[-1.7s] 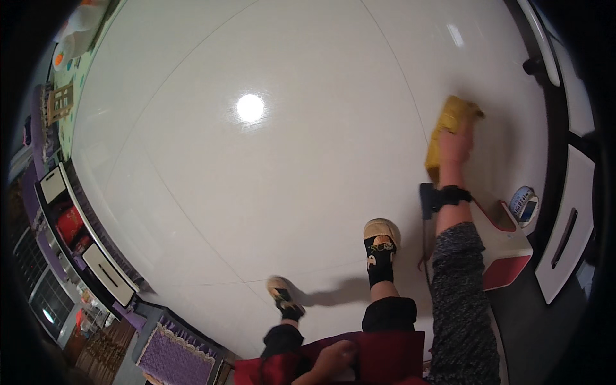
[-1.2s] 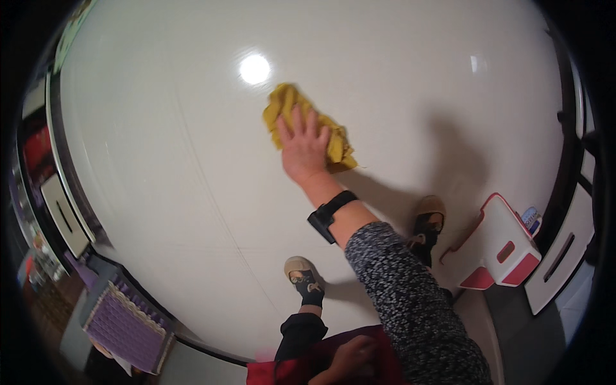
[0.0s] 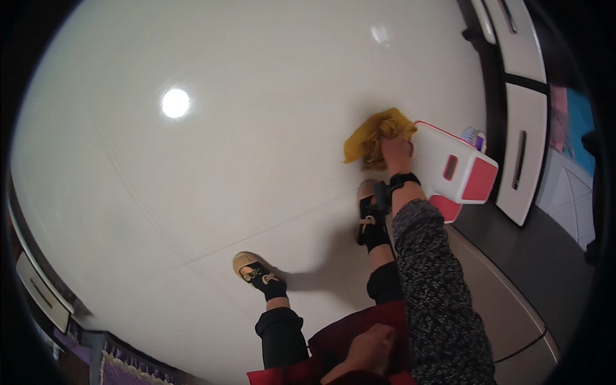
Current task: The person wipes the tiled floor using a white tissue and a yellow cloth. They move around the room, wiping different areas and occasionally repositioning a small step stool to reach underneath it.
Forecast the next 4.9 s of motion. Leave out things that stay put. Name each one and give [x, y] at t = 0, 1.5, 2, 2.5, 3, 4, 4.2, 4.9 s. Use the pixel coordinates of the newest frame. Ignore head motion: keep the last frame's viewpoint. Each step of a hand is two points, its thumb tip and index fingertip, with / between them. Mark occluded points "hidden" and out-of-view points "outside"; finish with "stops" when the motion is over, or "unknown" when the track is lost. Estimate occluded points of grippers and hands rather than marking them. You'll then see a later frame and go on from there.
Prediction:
yellow cloth: [379, 137] [379, 142] [379, 142] [379, 142] [379, 142] [385, 55] [425, 79] [402, 110]
white and pink step stool: [450, 171] [476, 138] outside outside [265, 1] stops
white tissue: hidden [402, 342] [398, 344] [391, 356] [381, 356] [393, 314] [410, 307] [409, 309]
left hand: [391, 336]/[390, 333] [415, 306]/[413, 301] [410, 302]/[406, 295] [396, 311]/[395, 306] [386, 314]/[384, 307] [391, 284]/[386, 284] [408, 276]/[402, 278] [407, 278]/[400, 279]
right hand: [378, 136]/[395, 128] [495, 140]/[503, 145] outside [246, 4]/outside [321, 105]/[323, 94] [383, 64]/[387, 47] [429, 77]/[436, 67] [404, 113]/[410, 96]

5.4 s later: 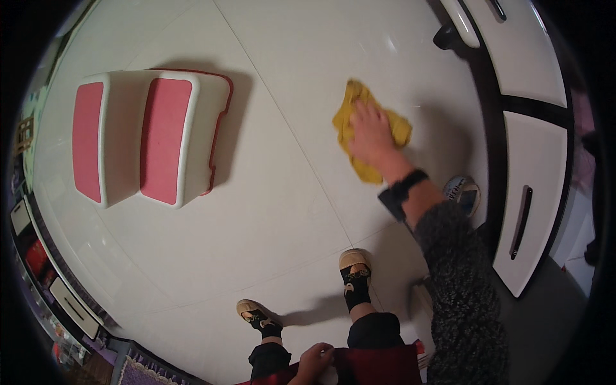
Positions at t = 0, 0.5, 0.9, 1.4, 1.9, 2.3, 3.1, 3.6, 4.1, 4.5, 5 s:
yellow cloth: [368, 130] [365, 132] [355, 161] [376, 219] [408, 171] [390, 102] [306, 233] [317, 213] [409, 245] [352, 243] [434, 208]
round blue tub with shiny lid: [463, 196] [463, 196] [463, 196] [463, 196] [463, 196] [463, 196] [463, 196] [463, 196] [463, 196] [463, 196] [461, 174]
white tissue: [329, 375] [329, 374] [324, 376] [315, 375] [315, 374] [321, 377] outside outside hidden hidden hidden
left hand: [334, 350]/[330, 349] [333, 349]/[330, 348] [330, 351]/[327, 349] [320, 350]/[317, 348] [320, 349]/[317, 348] [324, 352]/[322, 351] [321, 376]/[320, 372] [353, 382]/[351, 378] [349, 381]/[347, 376] [348, 376]/[346, 372] [351, 372]/[349, 370]
right hand: [354, 134]/[356, 111] [357, 127]/[358, 103] [346, 173]/[342, 155] [387, 222]/[392, 213] [400, 176]/[419, 155] [380, 108]/[381, 80] [304, 255]/[284, 247] [320, 235]/[305, 222] [402, 244]/[422, 236] [357, 262]/[350, 251] [435, 206]/[445, 194]

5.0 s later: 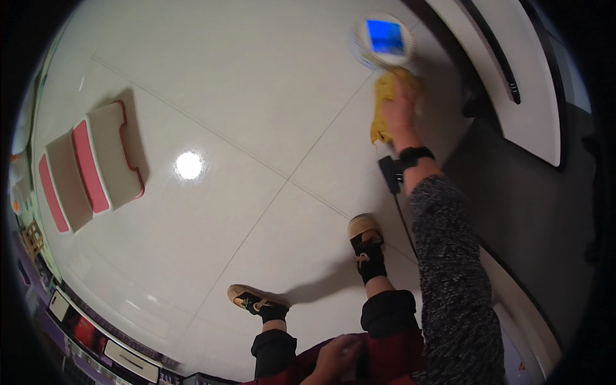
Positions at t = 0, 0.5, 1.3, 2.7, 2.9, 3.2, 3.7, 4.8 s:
yellow cloth: [393, 103] [369, 73] [328, 192] [287, 287] [283, 213] [236, 240] [271, 291] [244, 307]
round blue tub with shiny lid: [382, 40] outside stops
left hand: [359, 344]/[357, 340] [354, 333]/[352, 331] [342, 350]/[340, 348] [362, 354]/[365, 350] [353, 359]/[355, 355] [348, 366]/[350, 361] [364, 364]/[369, 357] [344, 383]/[347, 380]
right hand: [387, 97]/[389, 77] [359, 83]/[364, 57] [316, 207]/[317, 190] [293, 288]/[285, 287] [284, 215]/[280, 202] [249, 247]/[233, 241] [273, 289]/[267, 288] [245, 306]/[240, 307]

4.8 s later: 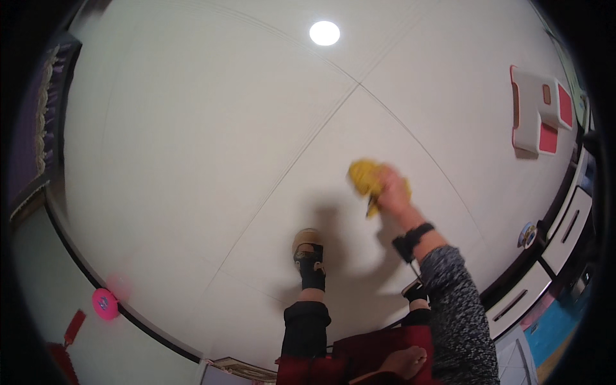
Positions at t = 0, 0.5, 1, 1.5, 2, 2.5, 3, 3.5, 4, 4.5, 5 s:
yellow cloth: [373, 184] [330, 177] [370, 231] [440, 226] [437, 273] [383, 241] [309, 291] [399, 290] [409, 263] [337, 300] [401, 298]
left hand: [421, 358]/[420, 356] [422, 363]/[418, 363] [394, 380]/[391, 378] [390, 372]/[387, 370] [357, 361]/[355, 358] [334, 377]/[335, 374] [315, 383]/[315, 381] [327, 382]/[326, 380] outside/[326, 383] outside outside
right hand: [377, 187]/[373, 176] [326, 194]/[313, 188] [358, 240]/[356, 236] [441, 229]/[447, 219] [435, 280]/[446, 278] [373, 254]/[382, 246] [310, 296]/[309, 294] [399, 297]/[407, 293] [397, 260]/[415, 257] [332, 303]/[329, 300] [397, 298]/[405, 293]

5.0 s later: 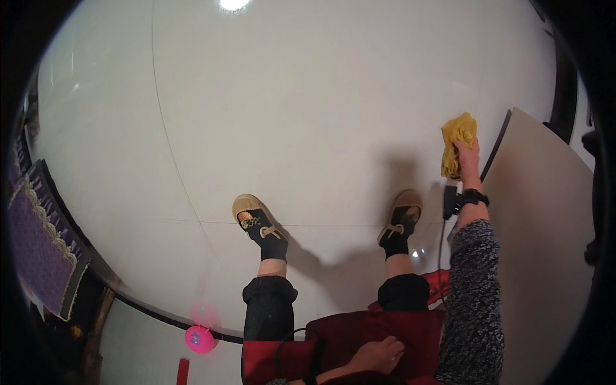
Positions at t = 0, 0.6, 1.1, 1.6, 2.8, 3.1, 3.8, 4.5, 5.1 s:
yellow cloth: [458, 142] [309, 183] [319, 75] [342, 198] [429, 191] [395, 185] [309, 134] [337, 190] [194, 187]
white tissue: hidden hidden hidden hidden [349, 346] [333, 349] hidden hidden hidden
left hand: [400, 351]/[397, 350] [403, 350]/[401, 349] [404, 362]/[405, 357] [384, 359]/[382, 353] [359, 324]/[358, 320] [345, 329]/[343, 326] [344, 352]/[343, 349] [361, 352]/[362, 348] unknown
right hand: [452, 144]/[460, 135] [323, 181]/[315, 172] [311, 89]/[323, 60] [334, 209]/[328, 206] [428, 199]/[445, 188] [373, 195]/[399, 180] [311, 145]/[307, 120] [342, 200]/[348, 179] [204, 196]/[191, 181]

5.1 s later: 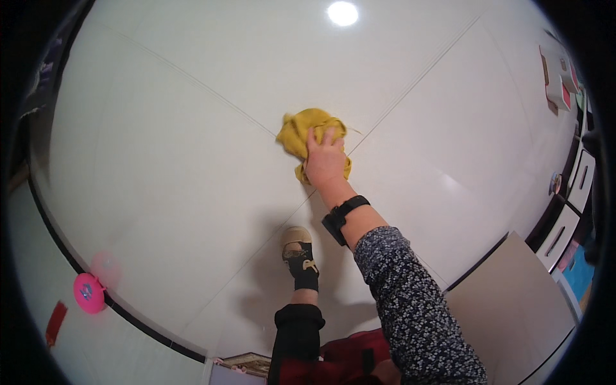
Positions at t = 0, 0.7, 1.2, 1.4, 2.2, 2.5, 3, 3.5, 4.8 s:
yellow cloth: [313, 141] [410, 73] [335, 185] [369, 219] [284, 214] [299, 214] [418, 251] [428, 270] [305, 267]
right hand: [314, 157]/[316, 132] [408, 67]/[418, 62] [337, 199]/[325, 190] [384, 224]/[375, 212] [285, 225]/[278, 218] [298, 224]/[293, 219] [418, 259]/[416, 252] [424, 276]/[434, 272] [304, 278]/[299, 273]

